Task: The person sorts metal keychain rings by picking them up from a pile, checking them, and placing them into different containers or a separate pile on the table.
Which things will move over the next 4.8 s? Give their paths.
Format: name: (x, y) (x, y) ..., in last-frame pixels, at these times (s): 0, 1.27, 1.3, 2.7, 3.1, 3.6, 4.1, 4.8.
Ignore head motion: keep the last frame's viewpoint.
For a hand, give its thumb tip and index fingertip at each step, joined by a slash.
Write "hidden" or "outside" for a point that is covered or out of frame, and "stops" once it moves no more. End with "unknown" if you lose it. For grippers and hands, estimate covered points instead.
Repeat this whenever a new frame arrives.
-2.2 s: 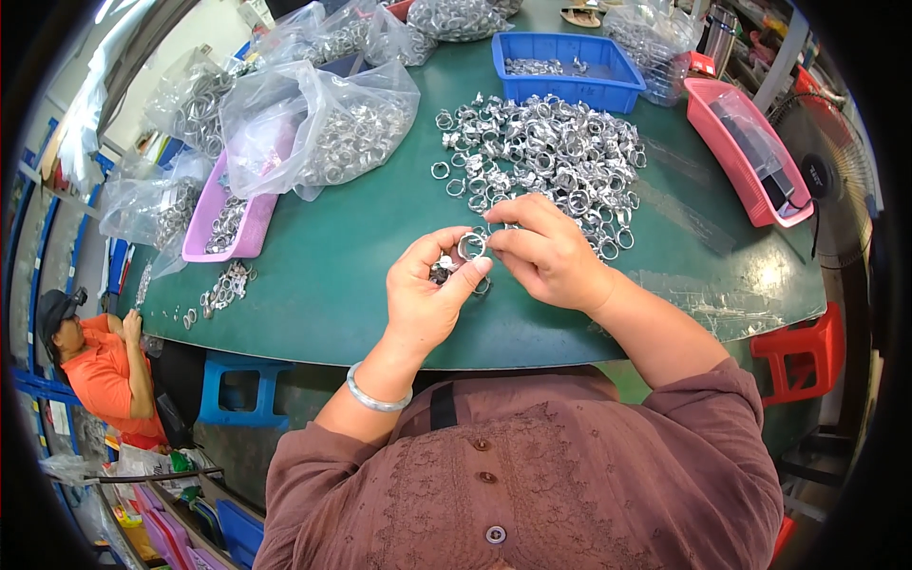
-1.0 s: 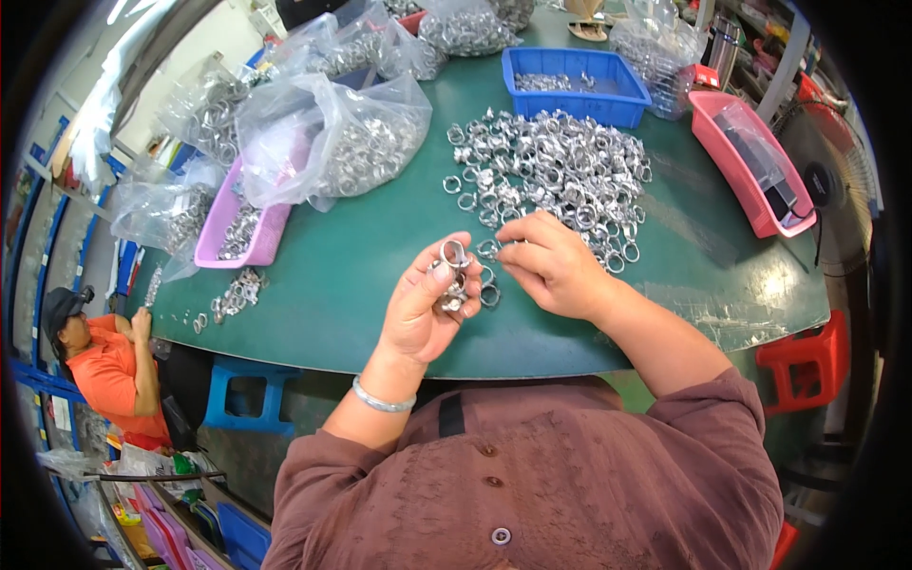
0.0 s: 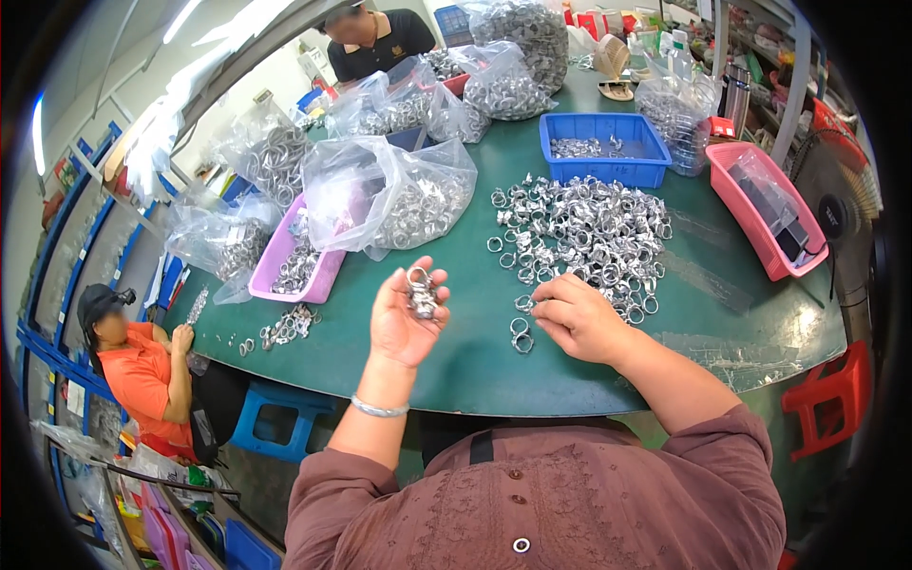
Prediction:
silver keychain ring: hidden hidden hidden hidden (512, 312) (519, 253) (540, 264) (530, 263)
silver keychain ring: hidden hidden hidden hidden hidden (555, 280) (577, 272) (566, 273)
left hand: (399, 269)/(426, 260) (383, 199)/(382, 190) (401, 218)/(399, 207) (516, 335)/(515, 324) (510, 314)/(507, 312) (499, 238)/(524, 230) (520, 249)/(545, 251) (511, 251)/(537, 260)
right hand: (544, 323)/(540, 314) (535, 351)/(524, 336) (535, 355)/(522, 340) (544, 345)/(538, 329) (544, 345)/(534, 330) (564, 290)/(547, 271) (577, 278)/(573, 264) (566, 281)/(560, 268)

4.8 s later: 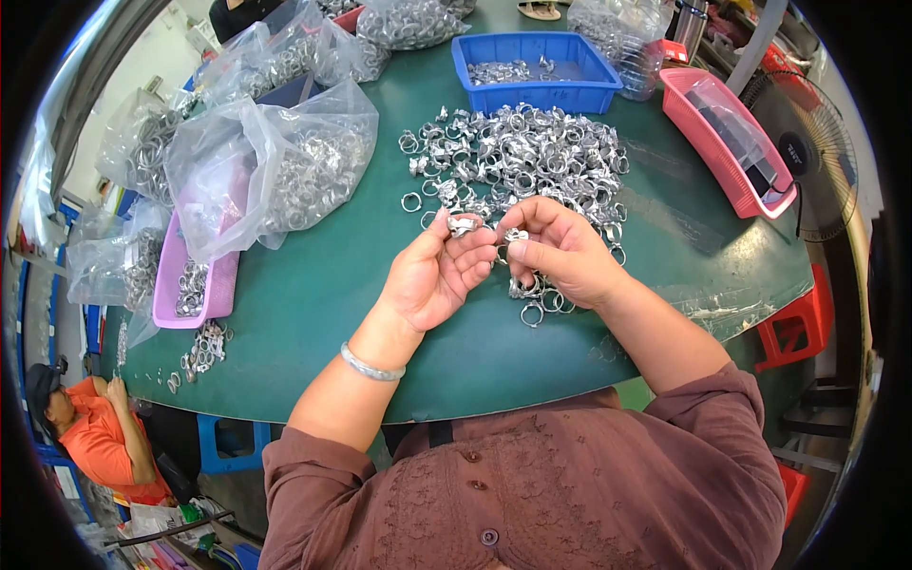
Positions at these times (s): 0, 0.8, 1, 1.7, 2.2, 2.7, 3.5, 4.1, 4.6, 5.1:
silver keychain ring: (462, 224) hidden hidden (446, 248) (446, 254) hidden hidden hidden hidden hidden
silver keychain ring: (513, 235) (501, 246) (496, 246) (439, 230) (440, 241) hidden hidden hidden hidden hidden
silver keychain ring: hidden hidden hidden hidden hidden hidden (488, 229) (477, 233) (432, 228) hidden
handful of metal rings: hidden hidden hidden hidden hidden (453, 268) (458, 271) (461, 274) (437, 242) (437, 242)
left hand: (435, 212)/(471, 219) (488, 245)/(489, 238) (482, 244)/(488, 237) (433, 230)/(460, 201) (431, 214)/(452, 217) (468, 227)/(474, 221) (482, 242)/(491, 221) (453, 229)/(487, 238) (397, 207)/(444, 191) (423, 210)/(437, 202)
right hand: (515, 245)/(504, 228) (508, 263)/(496, 205) (506, 264)/(500, 200) (531, 227)/(520, 209) (504, 237)/(509, 224) (504, 231)/(502, 226) (506, 242)/(506, 193) (498, 254)/(502, 196) (501, 245)/(493, 220) (491, 248)/(493, 238)

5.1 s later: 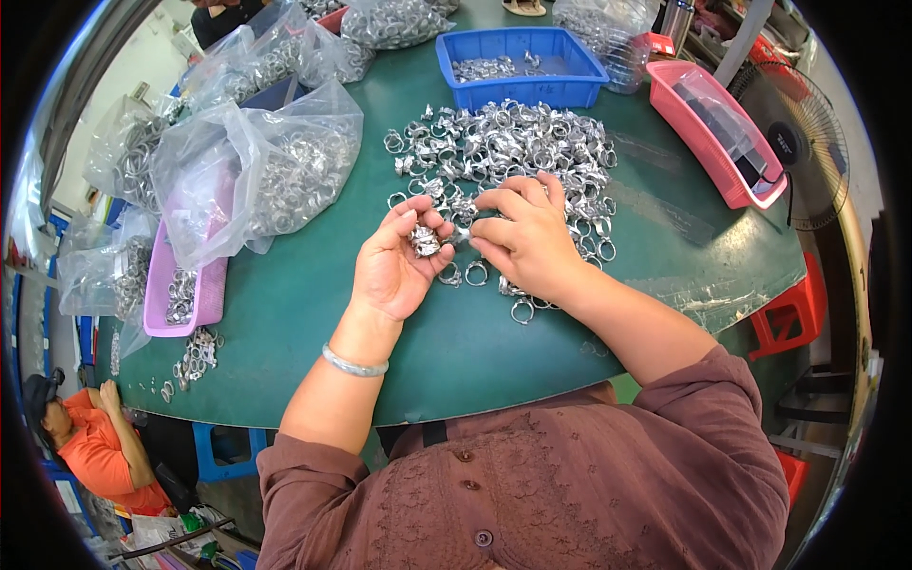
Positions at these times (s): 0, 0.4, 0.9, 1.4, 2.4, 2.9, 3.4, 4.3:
silver keychain ring: hidden (466, 224) (442, 235) (414, 226) hidden hidden hidden hidden
silver keychain ring: hidden hidden hidden hidden (487, 242) (481, 242) (463, 229) hidden
handful of metal rings: (425, 241) (453, 261) (451, 265) (431, 242) (447, 263) (444, 263) (430, 248) (435, 252)
left hand: (410, 209)/(424, 200) (447, 223)/(464, 225) (418, 226)/(453, 227) (380, 208)/(428, 193) (490, 274)/(486, 227) (485, 264)/(475, 229) (464, 239)/(460, 223) (436, 223)/(447, 204)
right hand: (480, 245)/(481, 235) (484, 243)/(484, 227) (479, 254)/(487, 219) (488, 248)/(485, 222) (493, 240)/(503, 235) (504, 240)/(490, 228) (520, 221)/(506, 212) (501, 258)/(506, 257)

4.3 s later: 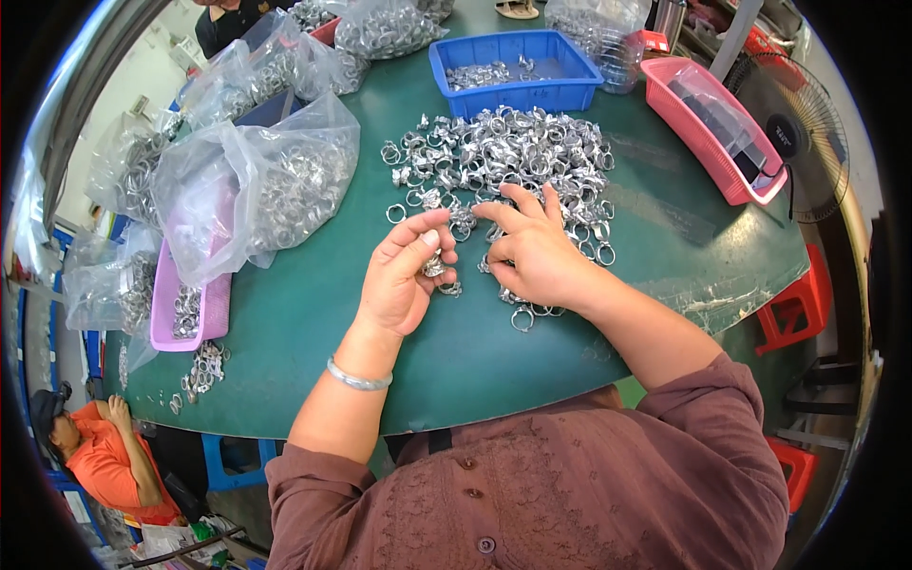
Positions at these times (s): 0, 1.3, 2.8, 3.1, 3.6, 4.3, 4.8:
silver keychain ring: (486, 265) (457, 240) hidden hidden hidden hidden hidden
handful of metal rings: (433, 264) (426, 263) (295, 246) (192, 244) (205, 206) (244, 176) hidden
left hand: (433, 234)/(443, 215) (463, 256)/(469, 227) (268, 227)/(292, 203) (171, 225)/(186, 205) (188, 185)/(207, 184) (239, 148)/(254, 144) (206, 154)/(220, 155)
right hand: (499, 266)/(504, 265) (497, 254)/(489, 232) (496, 258)/(488, 246) (496, 258)/(488, 246) unknown

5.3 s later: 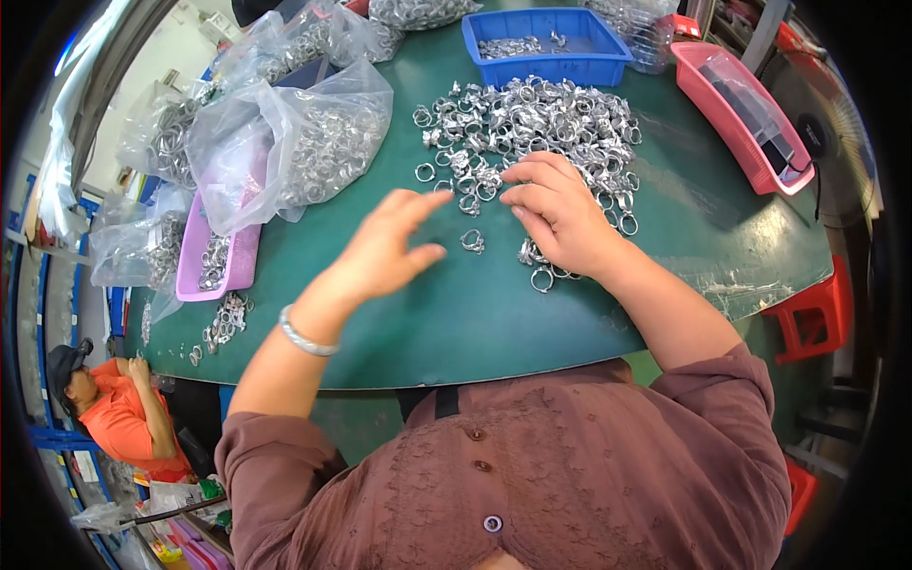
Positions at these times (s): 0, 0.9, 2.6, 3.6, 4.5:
silver keychain ring: (472, 241) (492, 204) (454, 216) hidden (456, 227)
silver keychain ring: hidden hidden (501, 270) (497, 242) (489, 223)
left hand: (434, 252)/(450, 193) (510, 225)/(496, 192) (440, 191)/(470, 182) (481, 214)/(488, 206) (505, 239)/(486, 214)
right hand: (522, 211)/(512, 199) (521, 218)/(510, 195) (534, 241)/(527, 229) (511, 243)/(507, 236) (514, 227)/(506, 214)

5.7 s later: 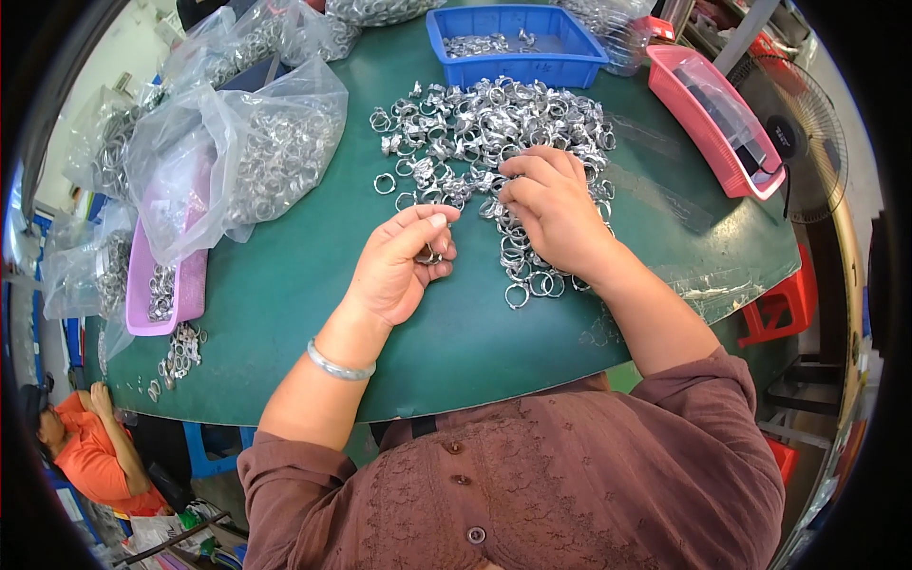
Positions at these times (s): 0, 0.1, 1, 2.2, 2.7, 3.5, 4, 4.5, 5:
silver keychain ring: (492, 208) (493, 212) (481, 234) (435, 217) (409, 227) hidden hidden hidden hidden
silver keychain ring: hidden hidden hidden hidden hidden (458, 209) (456, 221) (434, 221) (411, 222)
left hand: (437, 217)/(453, 211) (459, 226)/(466, 218) (487, 256)/(464, 248) (425, 212)/(448, 211) (389, 188)/(415, 187) (443, 214)/(464, 231) (444, 212)/(463, 224) (408, 205)/(458, 216) (380, 194)/(412, 193)
right hand: (517, 202)/(510, 196) (513, 206)/(506, 198) (491, 238)/(480, 225) (502, 215)/(496, 196) (471, 190)/(462, 181) (473, 226)/(464, 175) (467, 241)/(446, 190) (496, 194)/(483, 166) (480, 210)/(470, 180)

